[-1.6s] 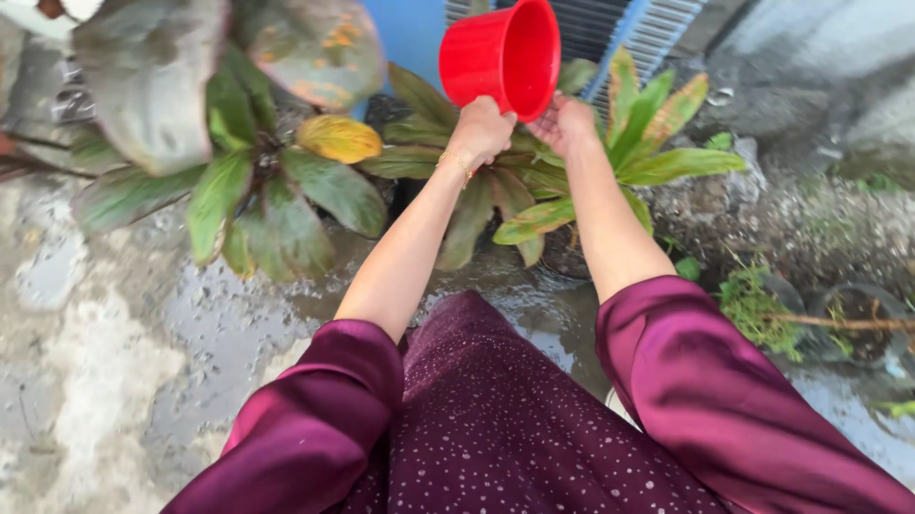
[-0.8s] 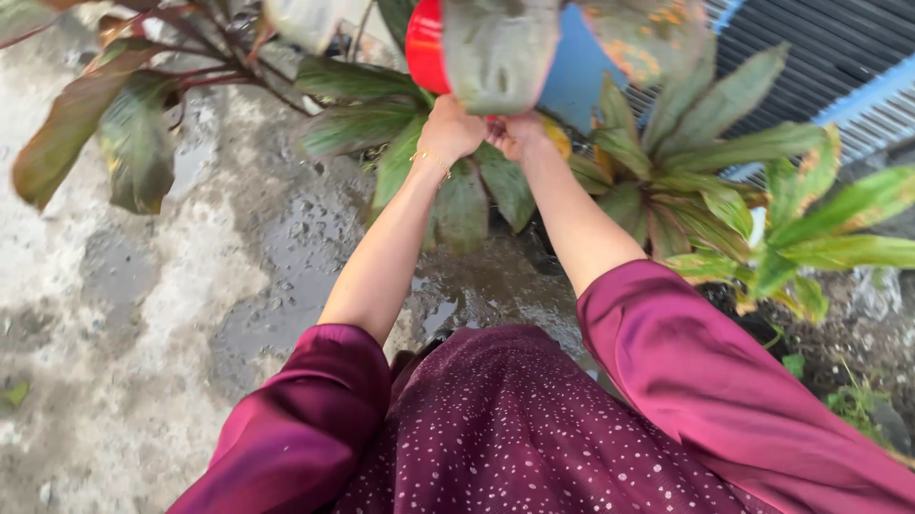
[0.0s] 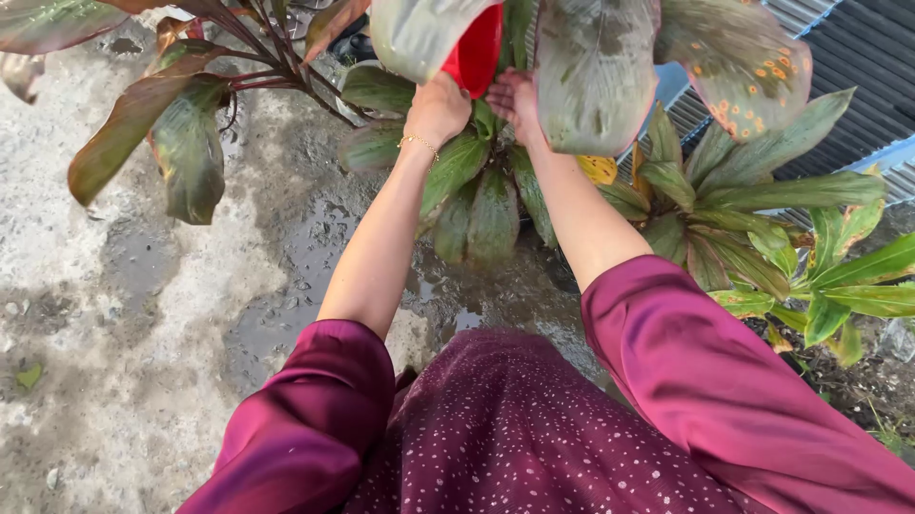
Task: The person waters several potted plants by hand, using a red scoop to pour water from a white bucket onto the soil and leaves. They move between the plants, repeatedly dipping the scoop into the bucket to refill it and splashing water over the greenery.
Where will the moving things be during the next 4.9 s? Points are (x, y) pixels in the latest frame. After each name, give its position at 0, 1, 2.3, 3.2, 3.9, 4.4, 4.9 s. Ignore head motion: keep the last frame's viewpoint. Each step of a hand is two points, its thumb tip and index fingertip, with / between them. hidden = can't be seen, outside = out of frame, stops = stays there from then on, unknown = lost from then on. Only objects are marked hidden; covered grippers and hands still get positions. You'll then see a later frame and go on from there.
red plastic scoop with handle: (476, 50) (388, 41) (645, 118) (779, 30) (907, 85) outside (793, 92)
left hand: (465, 89)/(451, 86) (451, 100)/(442, 96) (656, 157)/(642, 168) (787, 80)/(763, 72) (881, 125)/(866, 122) (907, 163)/(904, 154) (763, 160)/(745, 148)
right hand: (506, 74)/(502, 70) (474, 109)/(471, 105) (696, 129)/(681, 123) (754, 87)/(745, 72) (881, 123)/(866, 117) outside (910, 241)/(903, 236)

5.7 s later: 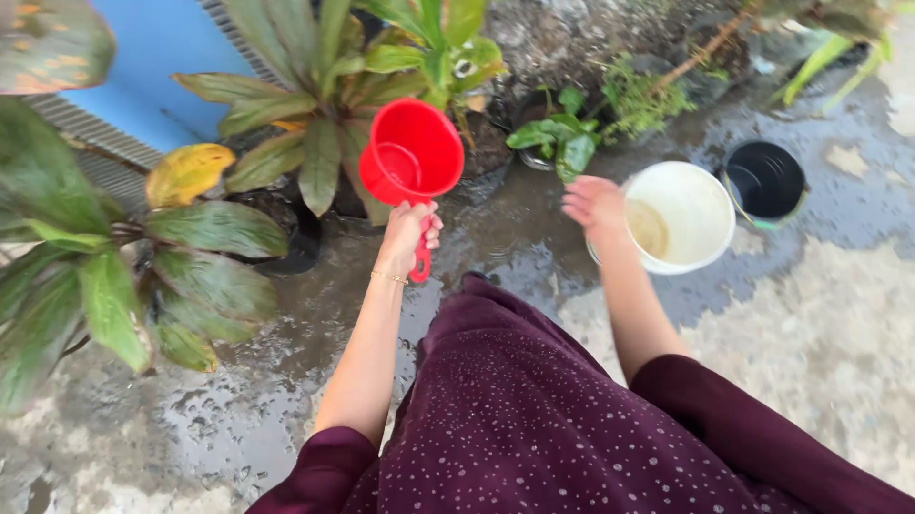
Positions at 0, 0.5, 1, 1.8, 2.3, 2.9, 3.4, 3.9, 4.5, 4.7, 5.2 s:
red plastic scoop with handle: (412, 158) (548, 209) (683, 205) (750, 158) (710, 210) (664, 248) (654, 217) (689, 193) (798, 116) (839, 101) (914, 58)
left hand: (431, 204)/(430, 206) (540, 256)/(547, 257) (663, 244)/(664, 249) (740, 191)/(745, 198) (683, 209)/(678, 218) (645, 214)/(635, 218) (643, 219)/(632, 225) (662, 202)/(656, 210) (780, 151)/(767, 164) (827, 141)/(815, 150) (901, 104)/(901, 108)
right hand: (583, 185)/(581, 179) (601, 211)/(586, 214) (713, 229)/(708, 223) (755, 194)/(738, 197) (692, 222)/(686, 227) (631, 245)/(634, 258) (652, 230)/(643, 236) (695, 209)/(685, 210) (823, 141)/(780, 152) (871, 124)/(815, 133) outside/(878, 131)

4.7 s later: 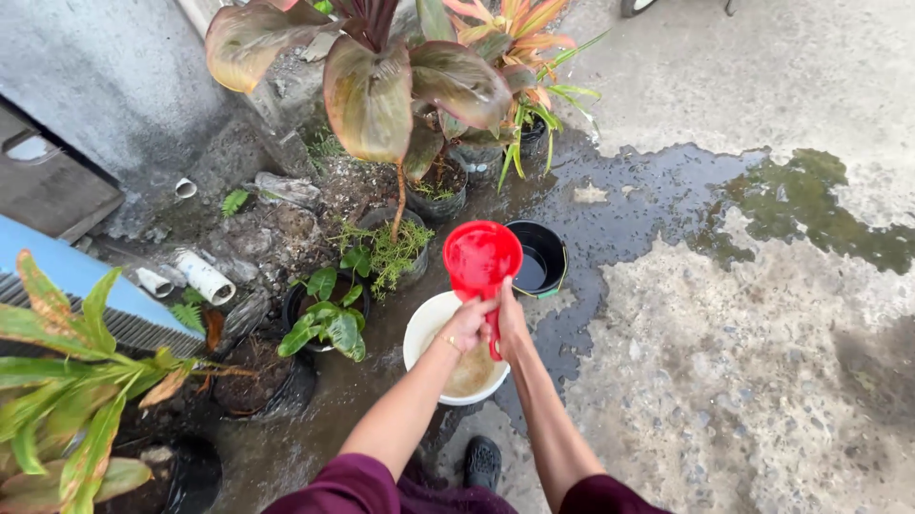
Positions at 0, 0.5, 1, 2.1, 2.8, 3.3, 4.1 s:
red plastic scoop with handle: (482, 266) (496, 230) (513, 184) (617, 46) (550, 36) (506, 51) (489, 77)
left hand: (498, 295)/(497, 303) (511, 266)/(517, 262) (517, 220)/(519, 221) (625, 85)/(623, 92) (572, 65)/(572, 72) (529, 74)/(531, 80) (515, 98)/(517, 105)
right hand: (510, 279)/(480, 302) (521, 243)/(517, 283) (572, 179)/(561, 218) (637, 29)/(635, 40) (528, 60)/(539, 62) outside (472, 66)/(484, 75)

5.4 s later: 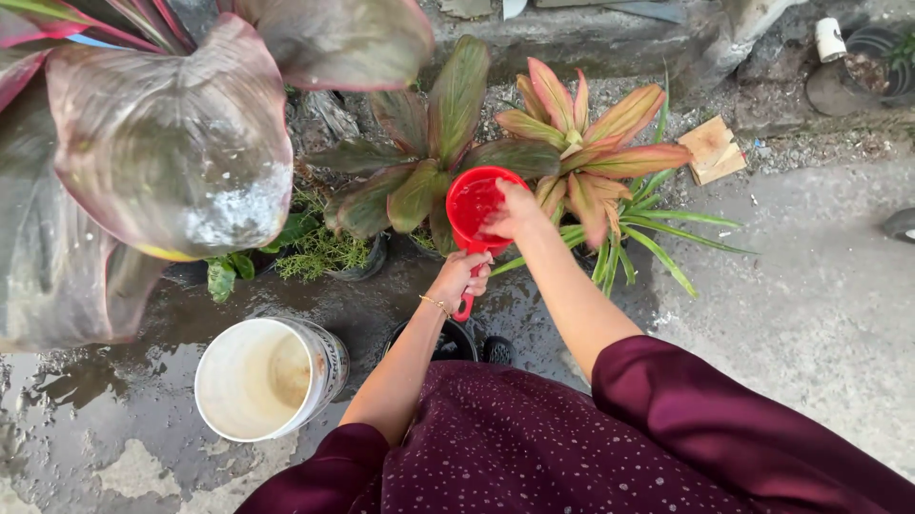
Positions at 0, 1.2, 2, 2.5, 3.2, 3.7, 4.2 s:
red plastic scoop with handle: (482, 213) (481, 222) (523, 228) (530, 235) (530, 233) (527, 231) (533, 238)
left hand: (487, 254)/(487, 261) (488, 260)/(486, 266) (516, 269)/(513, 273) (518, 275)/(515, 280) stops
right hand: (497, 177)/(492, 199) (497, 153)/(488, 167) (587, 163)/(573, 170) (621, 141)/(584, 144) (595, 171)/(568, 166) (570, 171)/(556, 177) (601, 125)/(572, 132)

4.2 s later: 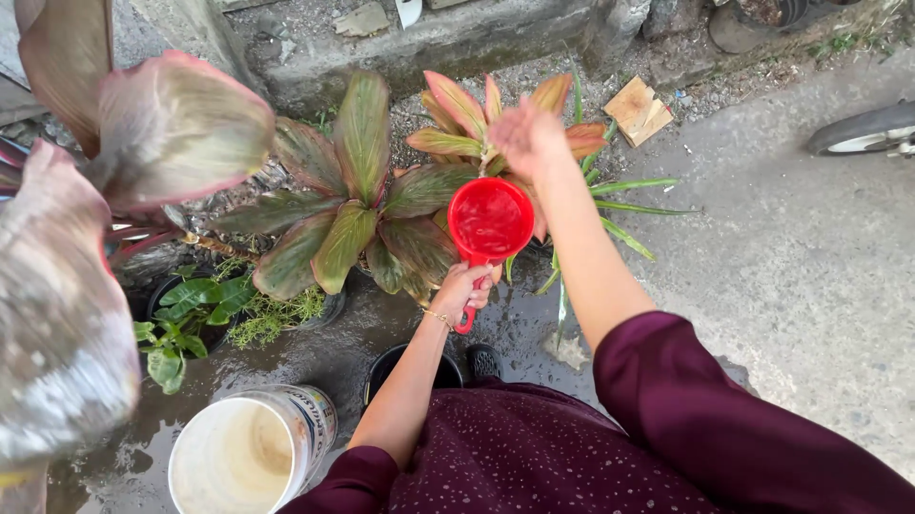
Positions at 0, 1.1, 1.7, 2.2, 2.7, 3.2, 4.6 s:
red plastic scoop with handle: (490, 224) (482, 221) (487, 216) (481, 212) (484, 212) (480, 208) (451, 214)
left hand: (489, 266)/(486, 273) (482, 264)/(478, 273) (487, 261)/(486, 266) (489, 255)/(487, 266) (486, 256)/(483, 264) (480, 253)/(477, 258) (465, 249)/(464, 251)
right hand: (526, 95)/(500, 108) (533, 111)/(526, 118) (505, 105)/(488, 113) (503, 177)/(487, 189) (525, 117)/(519, 121) (533, 103)/(518, 113) (459, 135)/(442, 158)

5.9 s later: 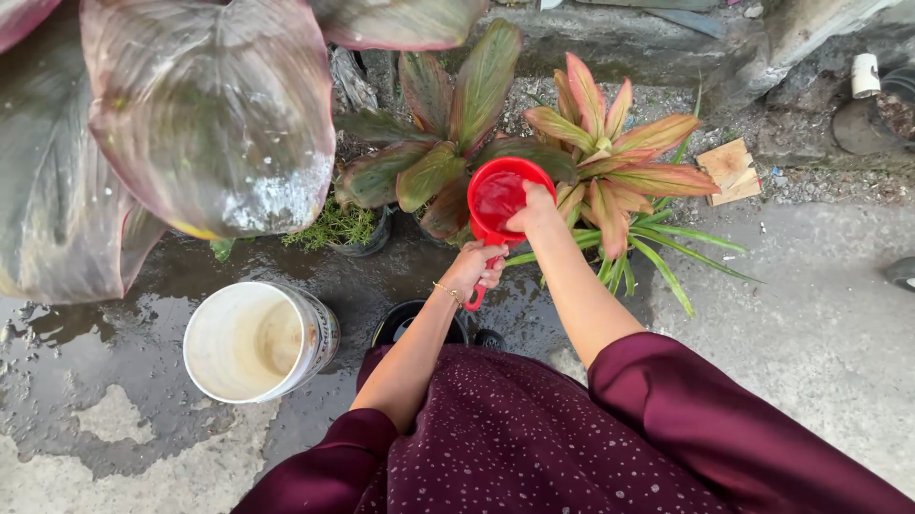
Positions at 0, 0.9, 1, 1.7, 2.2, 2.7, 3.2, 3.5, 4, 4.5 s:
right hand: (522, 176)/(508, 178) (516, 170)/(500, 177) (524, 124)/(489, 136) (511, 134)/(484, 148) (514, 182)/(501, 183) (550, 102)/(514, 114) (545, 140)/(509, 149) (557, 131)/(537, 142) (528, 109)/(493, 124) (530, 192)/(513, 202)

